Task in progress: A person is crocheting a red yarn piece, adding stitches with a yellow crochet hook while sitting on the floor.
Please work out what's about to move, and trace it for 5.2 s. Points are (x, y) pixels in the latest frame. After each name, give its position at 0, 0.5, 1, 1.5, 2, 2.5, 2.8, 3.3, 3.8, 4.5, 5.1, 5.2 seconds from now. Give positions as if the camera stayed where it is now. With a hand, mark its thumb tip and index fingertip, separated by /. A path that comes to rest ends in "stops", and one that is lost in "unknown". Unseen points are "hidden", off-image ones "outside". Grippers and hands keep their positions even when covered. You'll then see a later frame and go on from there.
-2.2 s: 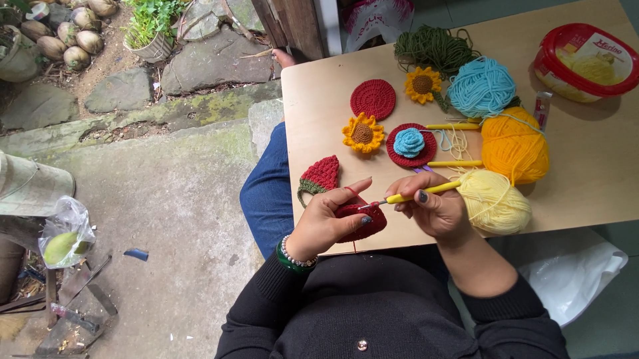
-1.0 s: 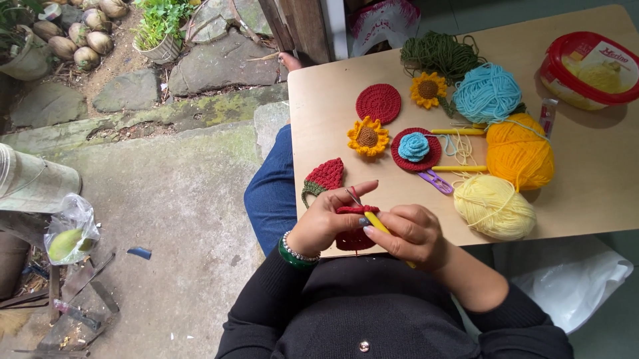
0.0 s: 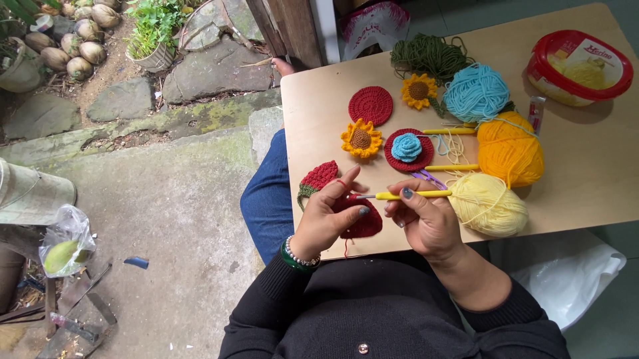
yellow crochet hook: (401, 195) (394, 196) (392, 194) (392, 204) (419, 218) (405, 198) (402, 197) (413, 202) (419, 203) (417, 201) (401, 210) (402, 203)
dark red unfinished crochet piece: (359, 218) (362, 220) (359, 220) (361, 220) (356, 228) (364, 221) (361, 224) (358, 236) (357, 241) (359, 221) (367, 224) (366, 221)
left hand: (369, 214)/(359, 168) (371, 216)/(357, 165) (366, 210)/(347, 163) (365, 206)/(347, 166) (364, 224)/(356, 174) (363, 213)/(353, 170) (365, 215)/(351, 171) (365, 229)/(361, 180) (366, 232)/(367, 184) (366, 224)/(371, 197) (369, 216)/(330, 155) (371, 214)/(329, 154)
right hand: (407, 190)/(396, 187) (396, 192)/(388, 187) (396, 190)/(387, 185) (400, 208)/(391, 200) (413, 227)/(406, 222) (412, 195)/(398, 190) (410, 192)/(397, 188) (419, 207)/(408, 202) (425, 212)/(417, 212) (424, 207)/(413, 205) (400, 207)/(392, 202) (404, 200)/(395, 195)

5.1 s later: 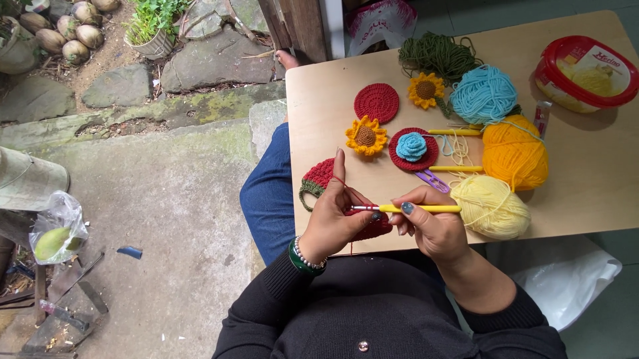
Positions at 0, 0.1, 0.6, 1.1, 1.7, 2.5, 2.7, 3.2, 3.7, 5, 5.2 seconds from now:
yellow crochet hook: (405, 208) (407, 202) (397, 194) (402, 190) (406, 189) (416, 177) (414, 182) (393, 189) (398, 199) (426, 219) (433, 220)
dark red unfinished crochet piece: (370, 222) (370, 219) (369, 217) (370, 211) (375, 212) (381, 208) (383, 213) (362, 204) (363, 206) (357, 226) (355, 228)
left hand: (373, 214)/(335, 152) (375, 212)/(334, 150) (371, 207)/(328, 159) (362, 197)/(328, 154) (361, 201)/(331, 158) (382, 241)/(384, 207) (383, 237)/(377, 171) (364, 193)/(354, 162) (367, 194)/(344, 149) (370, 219)/(371, 174) (368, 221)/(373, 179)
right hand: (404, 205)/(397, 200) (409, 199)/(400, 194) (407, 194)/(398, 187) (410, 190)/(400, 181) (407, 187)/(399, 177) (412, 174)/(402, 166) (418, 181)/(406, 174) (401, 191)/(393, 182) (397, 198)/(392, 191) (418, 229)/(413, 227) (424, 230)/(418, 229)

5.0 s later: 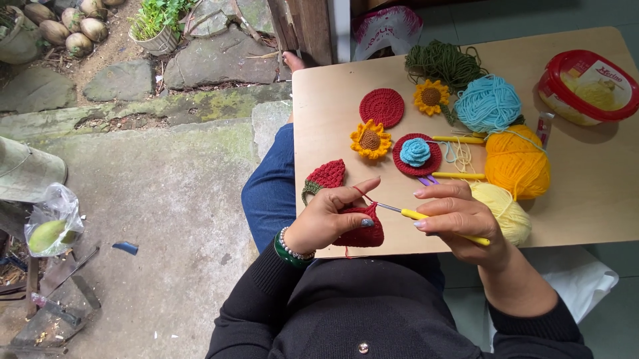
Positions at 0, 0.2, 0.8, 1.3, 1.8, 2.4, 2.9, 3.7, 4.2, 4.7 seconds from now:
yellow crochet hook: (429, 221) (436, 223) (441, 220) (411, 203) (408, 199) (416, 197) (412, 196) (415, 194) (423, 191) (416, 197)
dark red unfinished crochet piece: (359, 226) (358, 228) (359, 226) (376, 222) (378, 213) (379, 226) (378, 222) (381, 214) (388, 215) (377, 215)
left hand: (373, 220)/(375, 176) (371, 222)/(378, 181) (372, 219)/(380, 180) (389, 217)/(365, 151) (386, 212)/(350, 149) (376, 208)/(359, 156) (371, 204)/(351, 152) (366, 203)/(351, 151) (387, 234)/(392, 193) (387, 210)/(386, 194)
right hand: (421, 232)/(416, 229) (426, 233)/(421, 231) (442, 230)/(432, 228) (414, 201)/(405, 197) (415, 195)/(404, 191) (422, 194)/(411, 188) (419, 193)/(407, 188) (424, 192)/(412, 185) (431, 190)/(417, 182) (422, 197)/(411, 188)

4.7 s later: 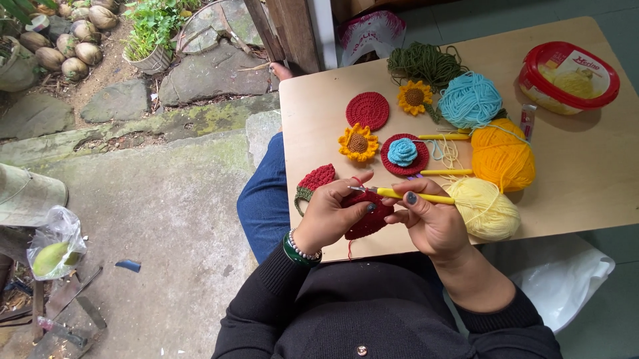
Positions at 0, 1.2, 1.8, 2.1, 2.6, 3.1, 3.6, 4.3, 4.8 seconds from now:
yellow crochet hook: (403, 194) (427, 193) (421, 190) (409, 196) (411, 191) (435, 196) (424, 220) (388, 225) (420, 216)
dark red unfinished crochet piece: (366, 214) (379, 214) (373, 203) (372, 205) (372, 219) (372, 218) (365, 202) (356, 206) (362, 203)
left hand: (375, 209)/(373, 193) (370, 256)/(371, 158) (381, 196)/(377, 140) (374, 193)/(350, 140) (375, 217)/(371, 164) (370, 216)/(369, 168) (366, 206)/(368, 163) (357, 213)/(358, 170) (360, 206)/(370, 176)
right hand: (409, 194)/(398, 185) (433, 196)/(422, 187) (431, 192)/(416, 181) (410, 200)/(405, 187) (424, 192)/(411, 190) (444, 198)/(432, 197) (407, 217)/(401, 212) (391, 235)/(373, 223) (418, 219)/(400, 210)

